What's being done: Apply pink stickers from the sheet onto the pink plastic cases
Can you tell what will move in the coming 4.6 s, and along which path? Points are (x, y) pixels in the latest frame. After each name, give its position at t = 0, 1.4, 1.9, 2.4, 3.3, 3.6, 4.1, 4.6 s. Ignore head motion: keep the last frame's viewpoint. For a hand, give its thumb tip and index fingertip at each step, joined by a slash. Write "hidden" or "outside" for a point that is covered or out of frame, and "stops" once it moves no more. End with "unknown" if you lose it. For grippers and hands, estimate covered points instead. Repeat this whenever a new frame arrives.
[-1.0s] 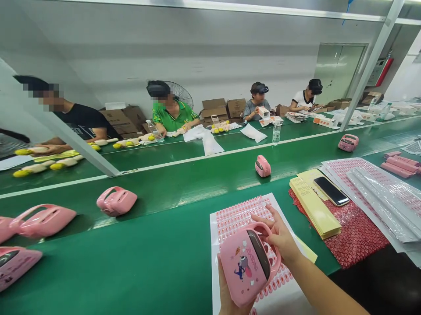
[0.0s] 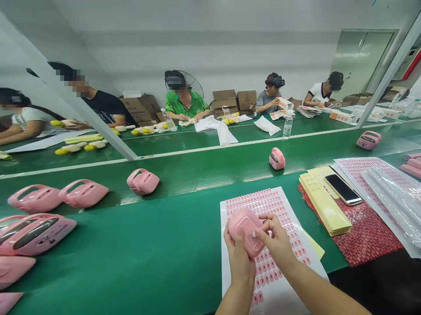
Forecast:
pink plastic case with handle: (246, 232) (251, 232) (251, 233) (229, 255) (230, 253) (235, 250) stops
left hand: (238, 224)/(233, 219) (244, 228)/(240, 219) (238, 226)/(243, 221) (209, 267)/(211, 247) (210, 263)/(226, 239) (216, 255)/(234, 233) (219, 254)/(238, 233) (220, 254)/(237, 235)
right hand: (255, 230)/(258, 236) (264, 240)/(262, 244) (281, 231)/(280, 235) (321, 188)/(320, 191) (262, 296)/(261, 298) (253, 255)/(255, 259) (249, 251)/(250, 260) (250, 249)/(253, 254)

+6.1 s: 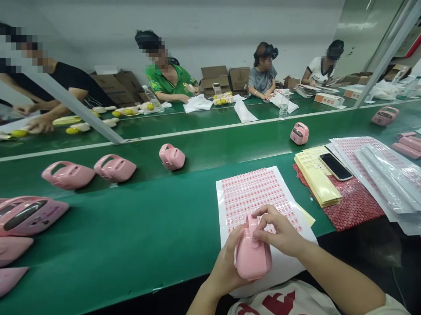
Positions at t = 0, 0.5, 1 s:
left hand: (250, 277)/(240, 232) (259, 273)/(248, 231) (262, 272)/(247, 230)
right hand: (251, 235)/(257, 241) (260, 241)/(264, 245) (261, 246)/(259, 238)

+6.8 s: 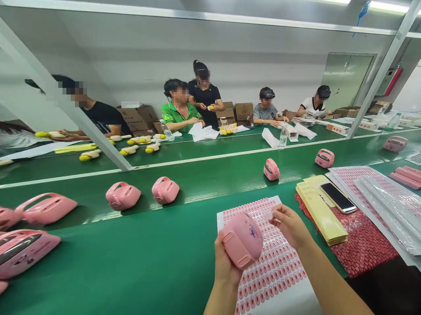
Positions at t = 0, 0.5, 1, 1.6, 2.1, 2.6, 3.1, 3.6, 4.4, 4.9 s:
pink plastic case with handle: (242, 240) (247, 237) (248, 236) (247, 236) (226, 251) (224, 266) (226, 266) (241, 267) (241, 267) (205, 270)
left hand: (222, 230)/(232, 228) (231, 227)/(237, 225) (231, 227)/(237, 226) (232, 228)/(239, 226) (207, 251)/(211, 236) (198, 272)/(211, 249) (200, 276)/(221, 248) (219, 275)/(243, 247) (219, 274)/(241, 250) (181, 283)/(202, 251)
right hand: (273, 213)/(275, 216) (254, 235)/(256, 238) (255, 234)/(256, 238) (257, 239)/(256, 244) (316, 198)/(316, 202) (294, 223)/(292, 217) outside (252, 263)/(255, 273) (257, 257)/(260, 232) outside

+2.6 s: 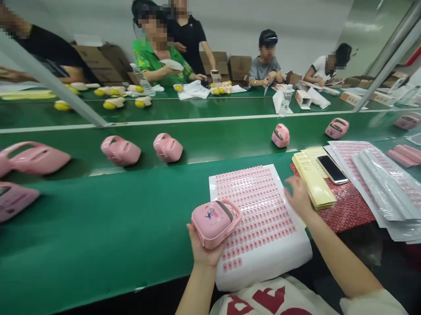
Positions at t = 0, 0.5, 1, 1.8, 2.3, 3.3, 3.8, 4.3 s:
pink plastic case with handle: (215, 222) (216, 223) (229, 226) (231, 225) (195, 225) (239, 240) (234, 237) (239, 241)
left hand: (190, 226)/(203, 208) (191, 230)/(212, 208) (210, 230)/(234, 208) (210, 229)/(232, 210) (170, 236)/(192, 210) (238, 255)/(233, 226) (239, 255)/(230, 224) (242, 262)/(234, 228)
right hand: (286, 191)/(285, 185) (241, 260)/(244, 262) (243, 222)/(245, 230) (247, 217)/(252, 196) (235, 267)/(231, 268) (243, 230)/(244, 232) (247, 240)/(233, 223) (235, 221)/(231, 203)

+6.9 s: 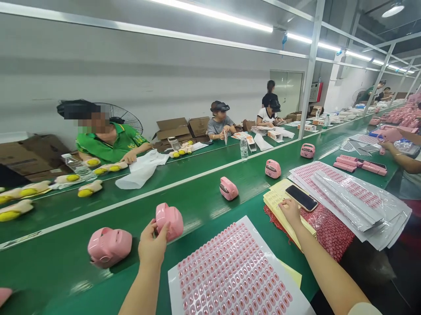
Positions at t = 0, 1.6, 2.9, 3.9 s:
pink plastic case with handle: (169, 220) outside (209, 285) (206, 283)
left hand: (168, 220)/(167, 223) outside/(227, 273) (198, 272)/(204, 265) (194, 273)/(203, 266)
right hand: (281, 203)/(280, 206) (230, 273)/(230, 237) (236, 253)/(241, 257) (230, 260)/(227, 262)

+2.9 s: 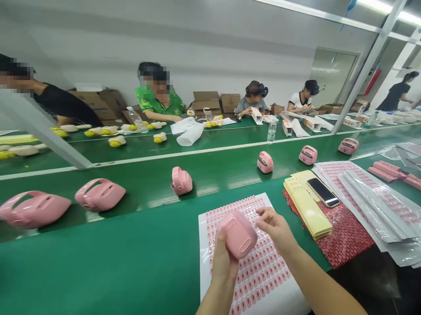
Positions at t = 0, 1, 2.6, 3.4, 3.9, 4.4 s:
pink plastic case with handle: (265, 162) (265, 162) (269, 201) (271, 230) (258, 253) (258, 253)
pink plastic case with handle: (238, 234) (234, 233) (201, 238) (174, 254) (149, 269) (149, 269)
left hand: (223, 224)/(227, 221) (220, 224)/(226, 222) (182, 244)/(190, 228) unknown
right hand: (257, 220)/(259, 225) (253, 223)/(249, 224) (268, 180)/(262, 170) (263, 200)/(257, 189) (259, 216)/(253, 206) (263, 218)/(256, 206)

